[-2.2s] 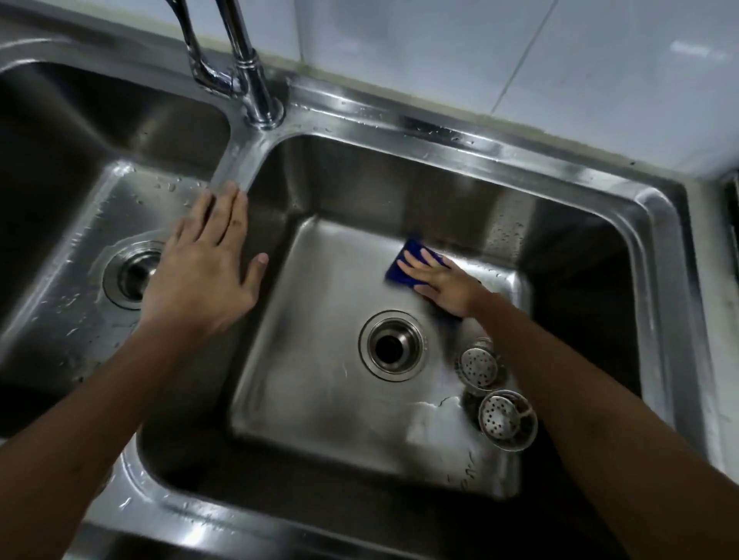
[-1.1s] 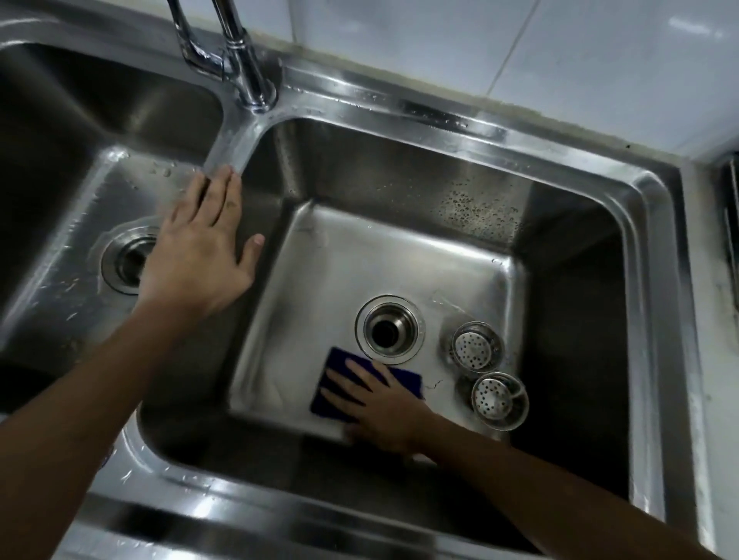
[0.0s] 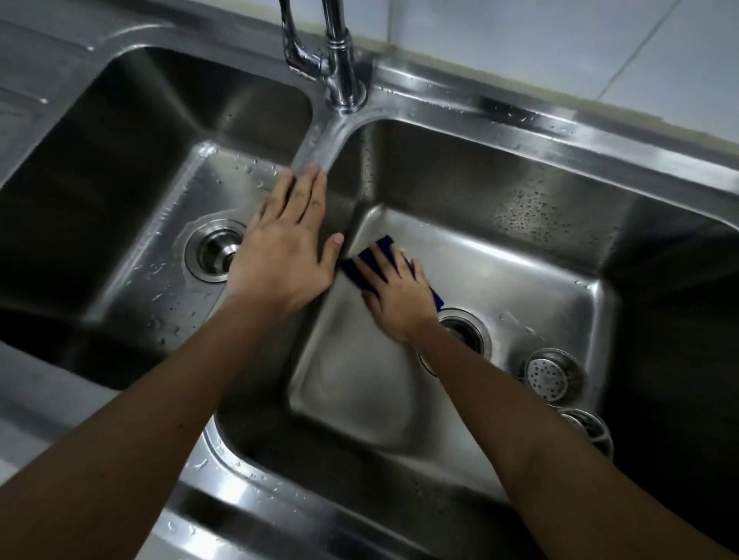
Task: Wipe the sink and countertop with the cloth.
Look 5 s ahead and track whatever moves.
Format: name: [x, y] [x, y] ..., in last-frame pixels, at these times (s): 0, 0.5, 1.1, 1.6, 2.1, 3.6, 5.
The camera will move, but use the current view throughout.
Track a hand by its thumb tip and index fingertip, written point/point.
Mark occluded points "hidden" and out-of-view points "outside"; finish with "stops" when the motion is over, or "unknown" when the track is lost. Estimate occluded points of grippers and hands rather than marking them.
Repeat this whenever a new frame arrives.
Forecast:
blue cloth: [387, 271] [422, 303] [303, 309] [165, 295] [140, 281] [211, 290] [164, 221]
left hand: [339, 231]/[317, 169] [337, 229]/[315, 166] [44, 399]/[39, 324] outside outside stops
right hand: [366, 291]/[360, 258] [411, 320]/[409, 291] [298, 291]/[287, 264] [145, 289]/[172, 284] [131, 326]/[135, 298] [192, 327]/[210, 282] [144, 250]/[154, 219]

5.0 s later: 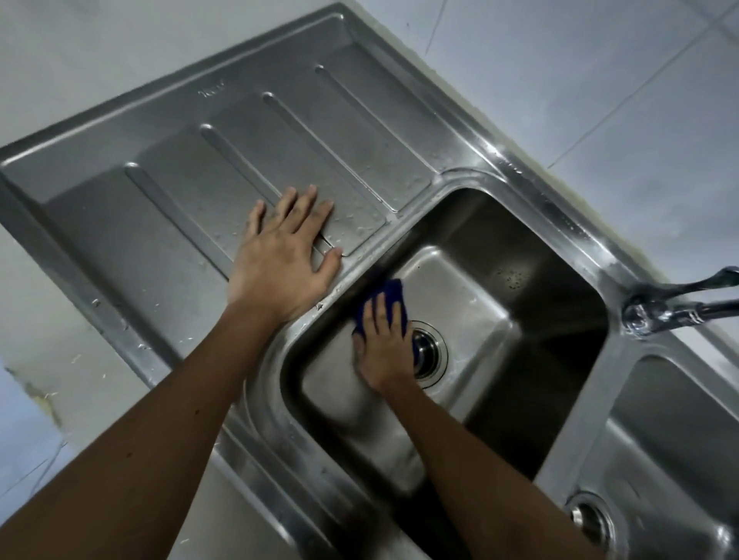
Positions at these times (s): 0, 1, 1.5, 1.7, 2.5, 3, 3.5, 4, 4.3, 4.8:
blue cloth: [382, 309] [471, 304] [380, 330] [384, 363] [536, 434] [666, 543] outside outside outside outside
left hand: [341, 244]/[329, 194] [339, 243]/[327, 194] [342, 243]/[330, 194] [346, 252]/[332, 198] [574, 403]/[555, 406] [716, 511]/[679, 502] outside outside outside outside
right hand: [357, 330]/[369, 299] [456, 310]/[465, 290] [386, 351]/[374, 332] [396, 378]/[385, 366] [656, 428]/[575, 415] outside outside outside outside outside

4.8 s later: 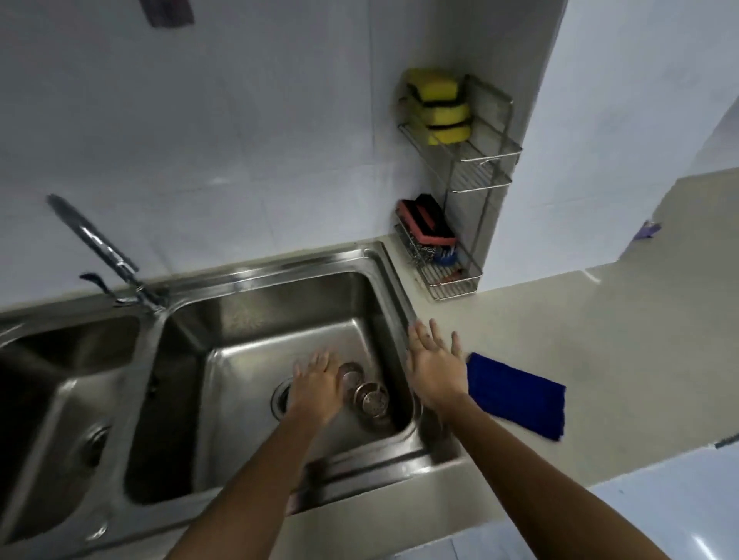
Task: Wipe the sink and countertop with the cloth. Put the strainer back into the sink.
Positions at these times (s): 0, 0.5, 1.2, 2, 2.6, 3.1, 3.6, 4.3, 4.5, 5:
round metal sink strainer: [350, 376] [350, 376] [340, 376] [79, 382] [75, 439] [93, 448] stops
left hand: [342, 372]/[335, 346] [309, 376]/[311, 361] [324, 378]/[323, 381] [42, 400]/[48, 382] [50, 431]/[62, 430] [63, 454]/[75, 440] [52, 460]/[69, 451] [105, 369]/[98, 342] [206, 356]/[201, 328] [338, 397]/[341, 376]
right hand: [407, 348]/[412, 318] [345, 364]/[346, 339] [357, 363]/[349, 364] [97, 364]/[78, 354] [81, 422]/[82, 421] [103, 443]/[100, 436] [103, 446]/[104, 426] [144, 353]/[141, 321] [241, 346]/[248, 316] [368, 383]/[365, 350]

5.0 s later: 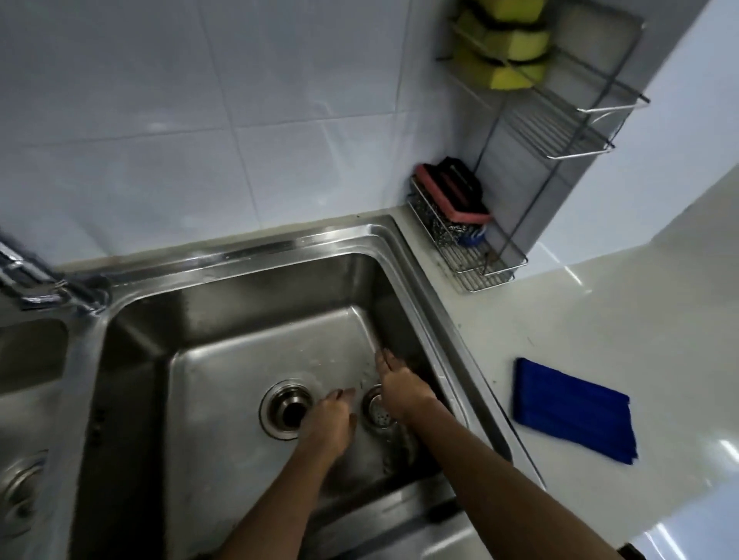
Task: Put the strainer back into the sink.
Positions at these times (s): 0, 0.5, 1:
round metal sink strainer: [378, 409] [379, 411] [295, 397]
left hand: [354, 412]/[353, 383] [362, 414]/[362, 410] [274, 403]/[274, 398]
right hand: [389, 392]/[381, 350] [393, 400]/[391, 389] [314, 390]/[310, 380]

